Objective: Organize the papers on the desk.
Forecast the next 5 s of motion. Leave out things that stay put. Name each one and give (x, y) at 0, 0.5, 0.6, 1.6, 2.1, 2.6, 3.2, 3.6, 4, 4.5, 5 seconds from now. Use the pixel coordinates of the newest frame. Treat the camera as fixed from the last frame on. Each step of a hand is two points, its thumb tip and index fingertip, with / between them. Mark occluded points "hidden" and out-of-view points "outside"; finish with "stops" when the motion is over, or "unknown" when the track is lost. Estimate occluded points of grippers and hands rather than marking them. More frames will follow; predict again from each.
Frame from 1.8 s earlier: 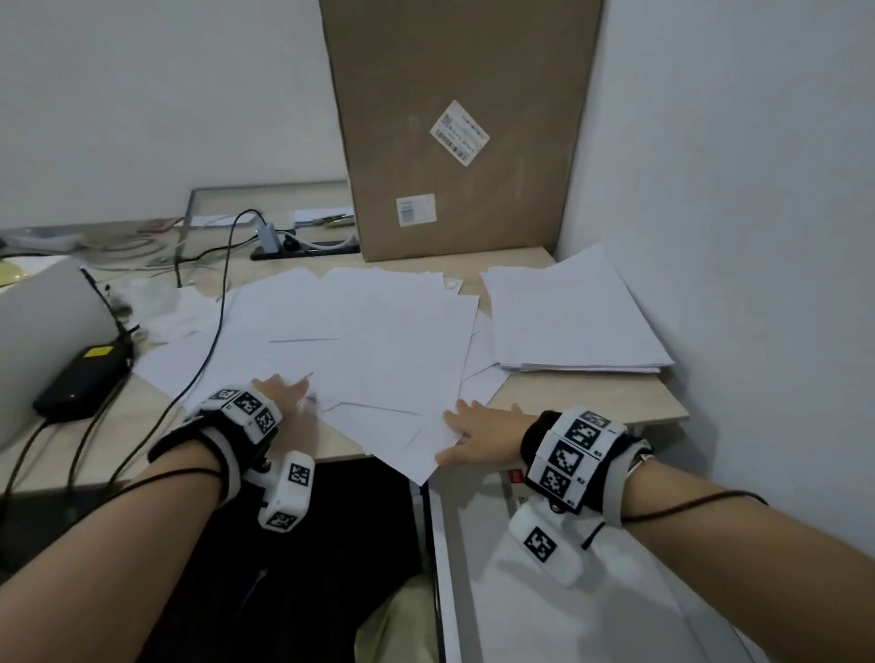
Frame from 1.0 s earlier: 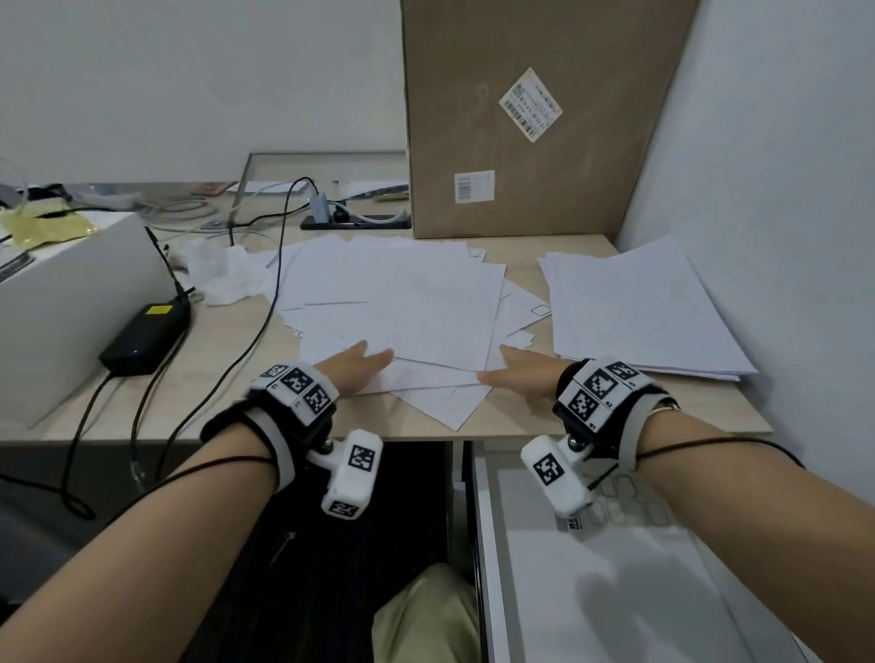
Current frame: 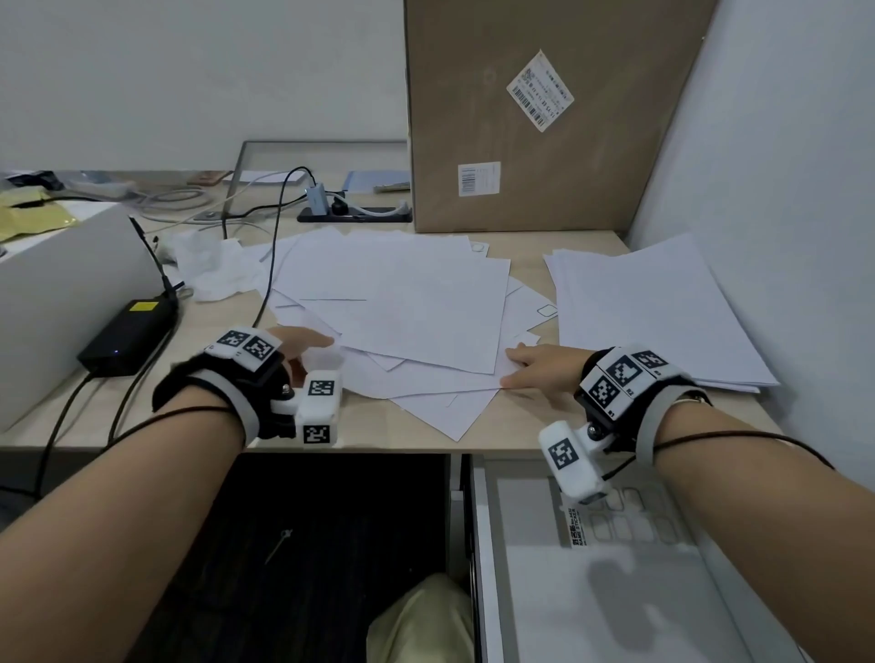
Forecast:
bunch of white paper sheets: (413, 312) (430, 304) (429, 302) (436, 286) (456, 324) (497, 327) (503, 344) (508, 342) (511, 345) (505, 347) (544, 294)
left hand: (333, 347)/(314, 363) (374, 331)/(359, 356) (376, 333)/(361, 344) (400, 323)/(394, 337) (460, 371)/(438, 382) (362, 335)/(360, 345) (417, 384)/(410, 394) (370, 312)/(373, 323) unknown
right hand: (500, 380)/(510, 353) (538, 340)/(544, 336) (540, 341)/(548, 339) (551, 280)/(542, 294) (534, 324)/(525, 339) (596, 388)/(585, 372) (578, 387)/(574, 378) (580, 391)/(578, 379) (574, 391)/(576, 383) (574, 387)/(575, 376) (610, 365)/(605, 345)

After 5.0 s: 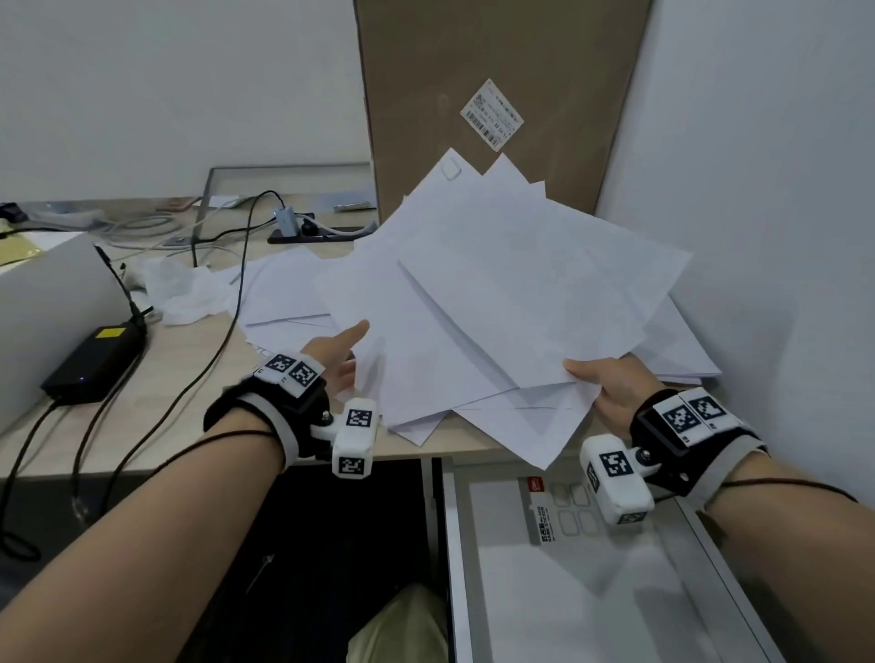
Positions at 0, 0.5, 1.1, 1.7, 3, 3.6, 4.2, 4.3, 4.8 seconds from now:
bunch of white paper sheets: (499, 303) (497, 308) (490, 343) (487, 339) (440, 233) (447, 252) (452, 297) (449, 300) (398, 329)
left hand: (372, 325)/(364, 353) (345, 309)/(340, 302) (413, 281)/(413, 284) (409, 344)/(401, 343) (364, 285)/(362, 278) (360, 249)/(356, 238) (385, 324)/(388, 322) (379, 325)/(378, 322) (325, 344)/(315, 346)
right hand: (564, 367)/(560, 349) (556, 365)/(551, 346) (531, 376)/(525, 363) (516, 389)/(526, 376) (502, 290)/(495, 289) (524, 255)/(525, 245) (530, 271)/(535, 261) (539, 277)/(535, 268) (565, 327)/(564, 326)

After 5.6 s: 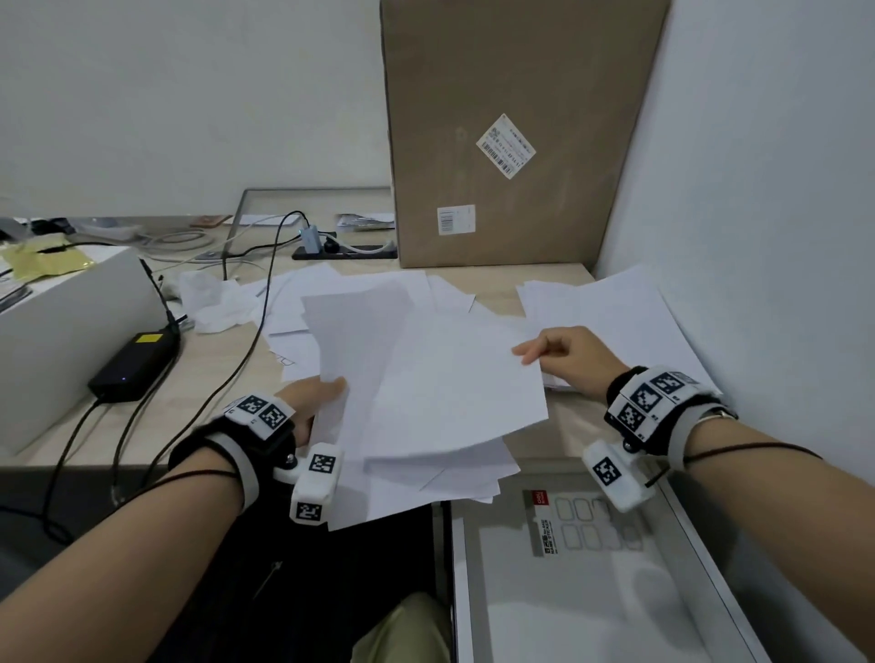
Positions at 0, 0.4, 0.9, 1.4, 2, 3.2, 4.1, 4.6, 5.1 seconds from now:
bunch of white paper sheets: (417, 396) (425, 410) (398, 381) (390, 398) (400, 403) (403, 275) (383, 347) (389, 322) (420, 237)
left hand: (346, 384)/(349, 398) (385, 421)/(366, 426) (330, 408)/(337, 396) (323, 417)/(332, 406) (339, 422)/(337, 414) (337, 328)/(335, 312) (335, 369)/(322, 383) (331, 373)/(326, 359) (364, 262)/(355, 241)
right hand: (535, 362)/(529, 367) (510, 380)/(476, 379) (521, 332)/(530, 329) (522, 324)/(526, 331) (580, 218)/(569, 222) (510, 265)/(511, 272) (520, 333)/(504, 337) (481, 330)/(507, 317) (475, 248)/(480, 230)

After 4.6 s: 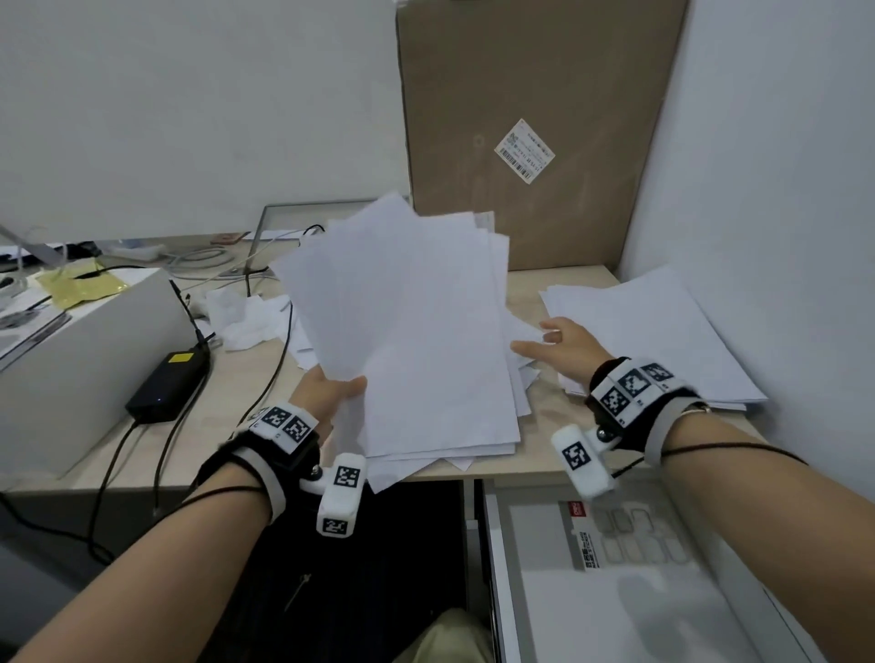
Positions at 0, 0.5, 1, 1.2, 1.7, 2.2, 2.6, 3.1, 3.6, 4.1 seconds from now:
bunch of white paper sheets: (417, 335) (449, 252) (448, 284) (447, 283) (436, 283) (430, 282) (480, 261) (653, 319) (642, 343) (642, 343)
bunch of white paper sheets: (304, 342) (304, 342) (304, 342) (304, 342) (304, 342) (304, 342) (304, 342) (304, 342) (304, 342) (422, 360)
left hand: (362, 389)/(355, 375) (395, 279)/(385, 258) (397, 241)/(374, 218) (407, 233)/(393, 214) (391, 240)/(375, 230) (392, 315)/(385, 299) (439, 313)/(436, 312) (565, 386)/(576, 379) (443, 360)/(429, 349) (377, 382)/(352, 376)
right hand: (512, 342)/(536, 327) (506, 260)/(509, 242) (495, 257)/(515, 239) (491, 267)/(498, 255) (482, 277)/(491, 266) (463, 327)/(478, 303) (566, 351)/(556, 358) (745, 382)/(728, 381) (601, 383)/(598, 359) (497, 417)/(502, 383)

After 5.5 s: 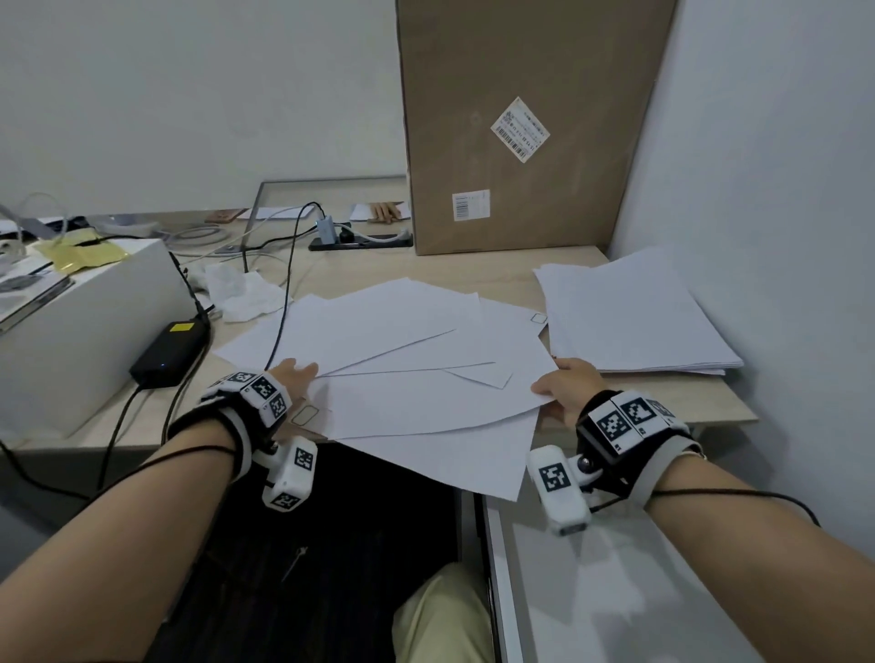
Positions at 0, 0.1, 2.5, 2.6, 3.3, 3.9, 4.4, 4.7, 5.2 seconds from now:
bunch of white paper sheets: (410, 372) (409, 371) (432, 357) (436, 353) (442, 357) (442, 358) (442, 357) (440, 358) (448, 363)
left hand: (313, 368)/(294, 366) (321, 368)/(299, 364) (353, 327)/(374, 335) (347, 322)/(378, 326) (424, 350)/(404, 320) (395, 346)/(399, 321) (396, 356)/(404, 319) (385, 317)/(387, 313) (442, 357)/(445, 319)
right hand: (539, 393)/(537, 388) (534, 396)/(536, 388) (520, 376)/(515, 355) (525, 374)/(515, 356) (526, 374)/(515, 355) (519, 375)/(516, 359) (517, 372)/(514, 353) (516, 378)/(518, 349) (526, 377)/(508, 354)

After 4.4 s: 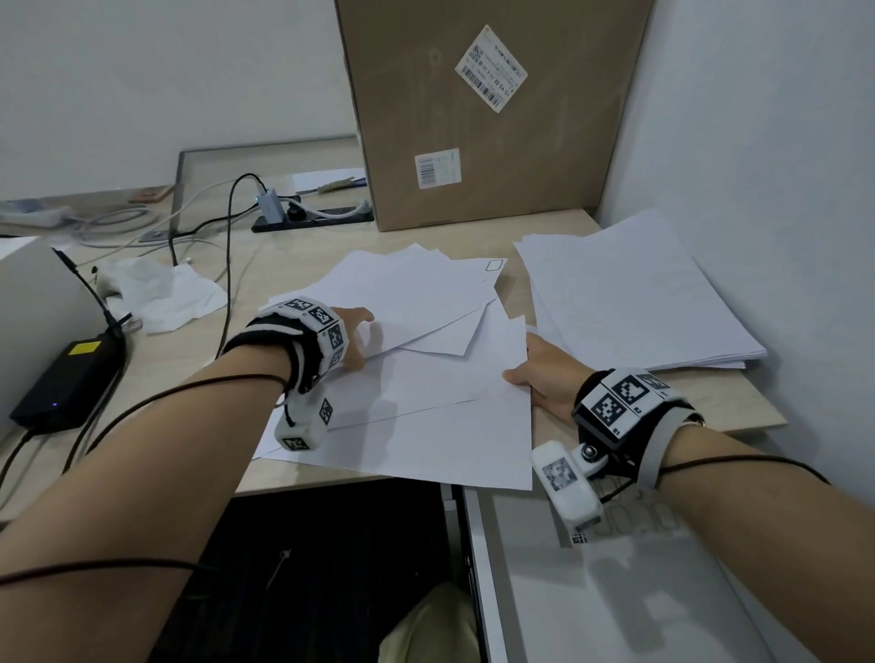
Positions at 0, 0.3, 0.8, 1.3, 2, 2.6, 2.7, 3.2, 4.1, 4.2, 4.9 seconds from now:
bunch of white paper sheets: (414, 358) (411, 359) (421, 367) (417, 372) (406, 378) (428, 242) (426, 216) (435, 237) (441, 224) (440, 230) (429, 250)
left hand: (357, 364)/(366, 316) (340, 319)/(343, 311) (411, 365)/(413, 315) (392, 299)/(414, 297) (422, 423)/(420, 401) (295, 257)/(228, 246) (295, 234)/(249, 233) (303, 261)/(292, 238) (317, 263)/(331, 242) (322, 269)/(333, 247) (305, 258)/(302, 241)
right hand: (501, 378)/(497, 351) (501, 384)/(502, 345) (513, 384)/(490, 356) (514, 376)/(499, 351) (513, 379)/(517, 371) (547, 265)/(548, 242) (547, 244)/(547, 220) (528, 257)/(528, 241) (572, 221)/(558, 202) (566, 223)/(557, 205) (525, 226)/(529, 224)

